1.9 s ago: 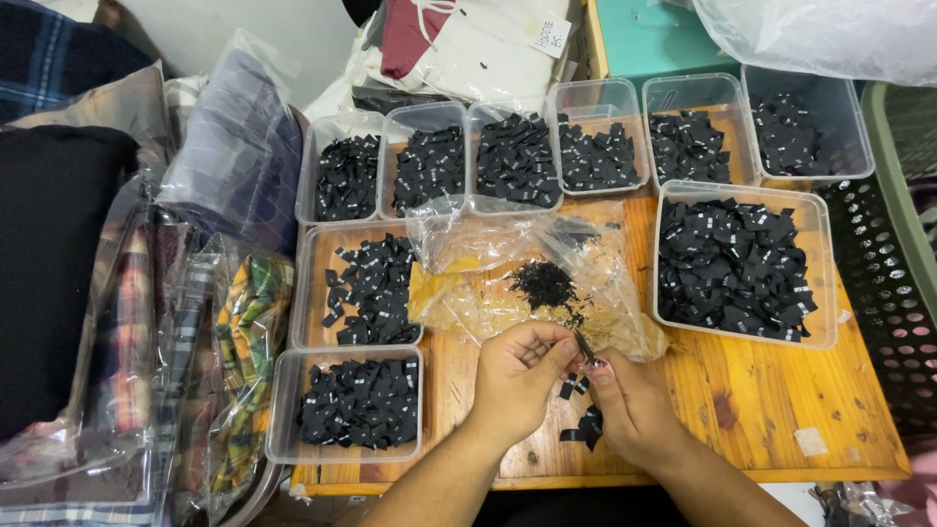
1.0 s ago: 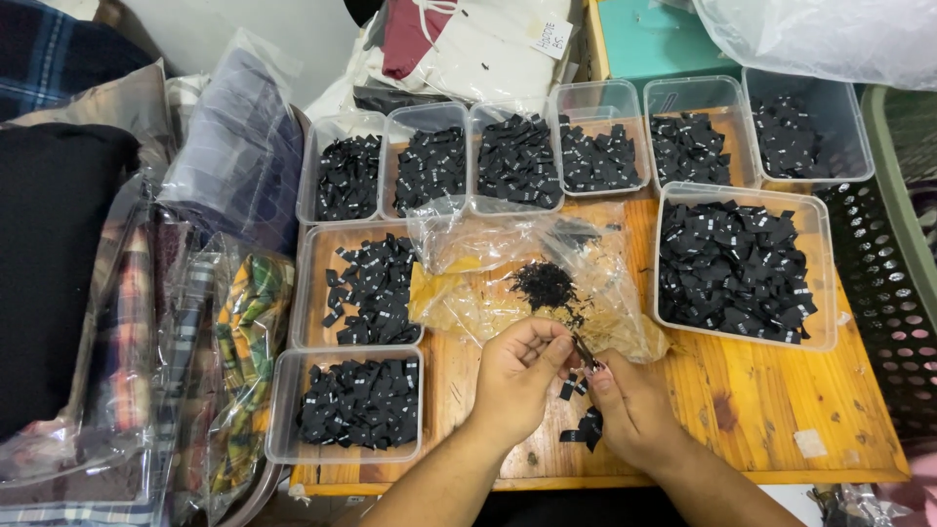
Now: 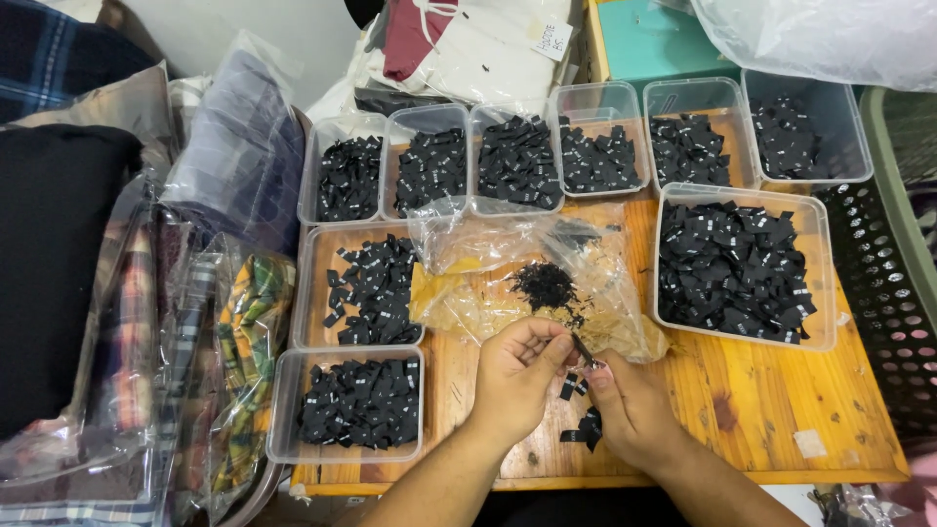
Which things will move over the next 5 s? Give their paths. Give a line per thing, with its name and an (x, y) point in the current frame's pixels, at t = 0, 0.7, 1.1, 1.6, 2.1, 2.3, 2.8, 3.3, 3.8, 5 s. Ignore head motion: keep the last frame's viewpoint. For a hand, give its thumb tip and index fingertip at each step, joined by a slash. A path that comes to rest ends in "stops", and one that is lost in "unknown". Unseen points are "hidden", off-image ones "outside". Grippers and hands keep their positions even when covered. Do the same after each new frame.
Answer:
left hand: (569, 339)/(572, 338) (568, 339)/(570, 337) (570, 340)/(572, 337) (571, 343)/(573, 340) (571, 343)/(574, 340) (573, 344)/(574, 341) (569, 341)/(570, 332) (561, 333)/(569, 320) (538, 325)/(565, 318) (578, 346)/(580, 339)

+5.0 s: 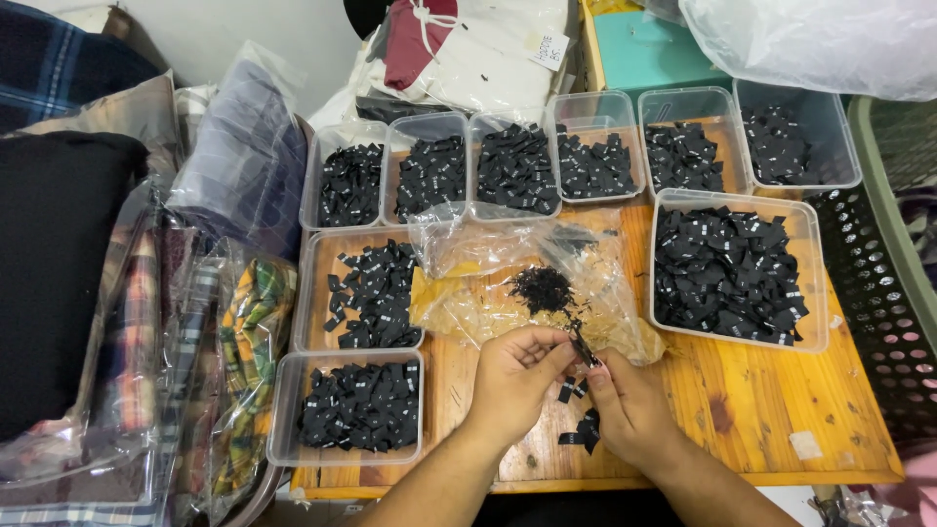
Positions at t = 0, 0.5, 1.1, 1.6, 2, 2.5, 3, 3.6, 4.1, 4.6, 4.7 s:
right hand: (596, 373)/(588, 383) (595, 374)/(584, 381) (596, 374)/(595, 394) (596, 376)/(588, 388) (596, 376)/(589, 389) (594, 375)/(594, 394) (595, 376)/(587, 386) (594, 375)/(589, 389) (606, 368)/(598, 391) (609, 367)/(604, 391) (609, 368)/(606, 393)

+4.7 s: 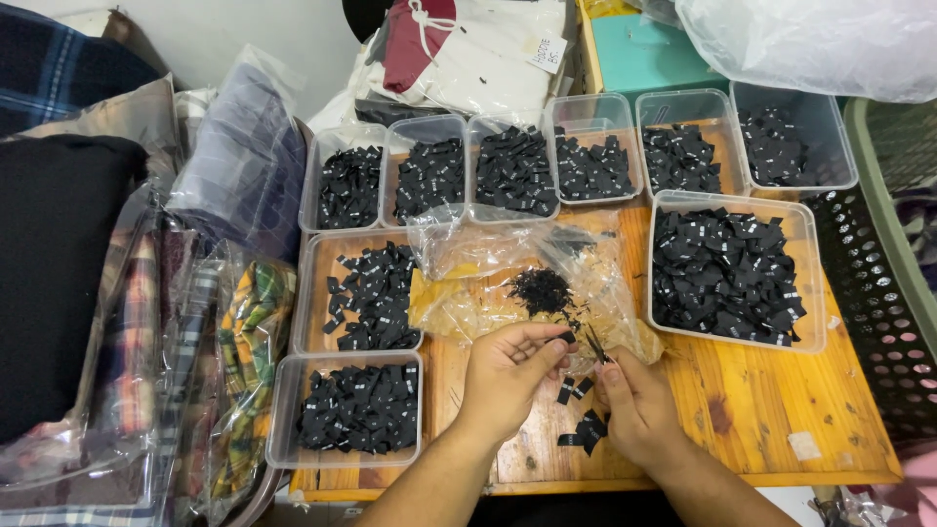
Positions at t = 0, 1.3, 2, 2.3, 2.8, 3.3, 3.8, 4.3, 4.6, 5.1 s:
small black thread snips: (599, 350) (604, 350) (604, 352) (602, 356) (605, 358) (598, 360) (598, 359) (637, 361) (627, 364) (624, 363)
left hand: (565, 346)/(568, 329) (551, 340)/(563, 316) (559, 346)/(562, 325) (562, 353)/(556, 328) (561, 355)/(558, 341) (513, 261)/(527, 251) (497, 186)/(486, 167) (558, 369)/(550, 393) (570, 420)/(560, 412) (542, 429)/(567, 391)
right hand: (608, 369)/(605, 394) (612, 367)/(604, 392) (611, 369)/(598, 389) (610, 372)/(600, 391) (612, 374)/(601, 392) (608, 376)/(597, 393) (607, 378)/(596, 396) (645, 377)/(620, 388) (637, 385)/(610, 393) (634, 383)/(610, 399)

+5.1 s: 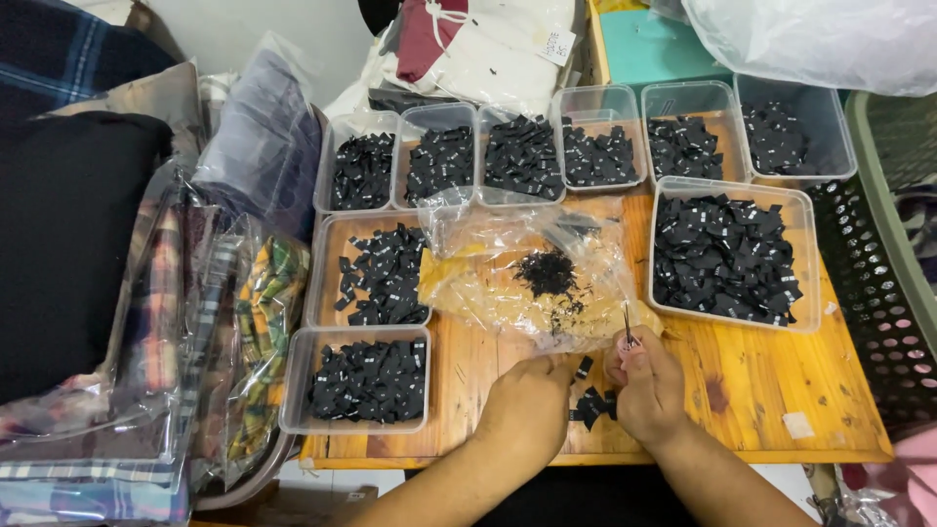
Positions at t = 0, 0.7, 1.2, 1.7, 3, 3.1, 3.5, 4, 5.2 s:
small black thread snips: (628, 331) (628, 329) (604, 325) (603, 324) (593, 328) (593, 328) (592, 326) stops
left hand: (547, 399)/(572, 364) (572, 314)/(582, 309) (580, 311)/(590, 297) (578, 310)/(580, 297) (579, 311)/(583, 310) stops
right hand: (637, 348)/(614, 366) (637, 343)/(611, 359) (613, 341)/(600, 359) (611, 341)/(597, 351) (602, 344)/(599, 361) (601, 344)/(599, 361) (601, 345)/(597, 362) stops

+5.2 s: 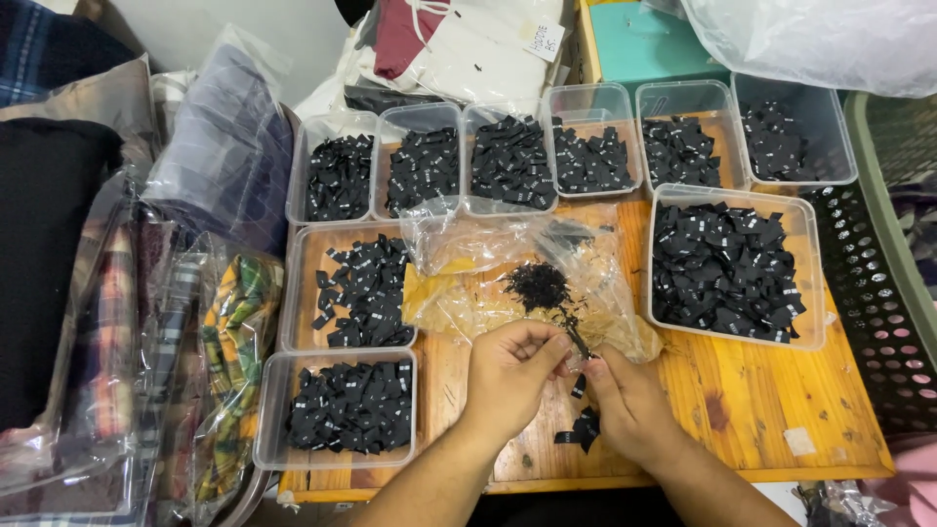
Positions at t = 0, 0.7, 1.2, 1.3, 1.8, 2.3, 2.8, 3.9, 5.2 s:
small black thread snips: (581, 346) (599, 343) (591, 346) (588, 346) (584, 349) (583, 348) (606, 344) (607, 349) (606, 354)
small black fabric label: (568, 331) (567, 324) (565, 325) (565, 326) (571, 335) (571, 336) (563, 334) (559, 326) (532, 379)
left hand: (567, 339)/(572, 343) (563, 337)/(569, 325) (564, 334)/(570, 330) (563, 336)/(569, 330) (566, 340)/(572, 338) (566, 340)/(573, 344) (551, 330)/(570, 326) (538, 328)/(560, 309) (522, 374)/(533, 369)
right hand: (595, 365)/(586, 385) (610, 364)/(593, 379) (600, 365)/(592, 384) (600, 366)/(595, 387) (596, 369)/(590, 384) (596, 369)/(594, 388) (615, 362)/(604, 385) stops

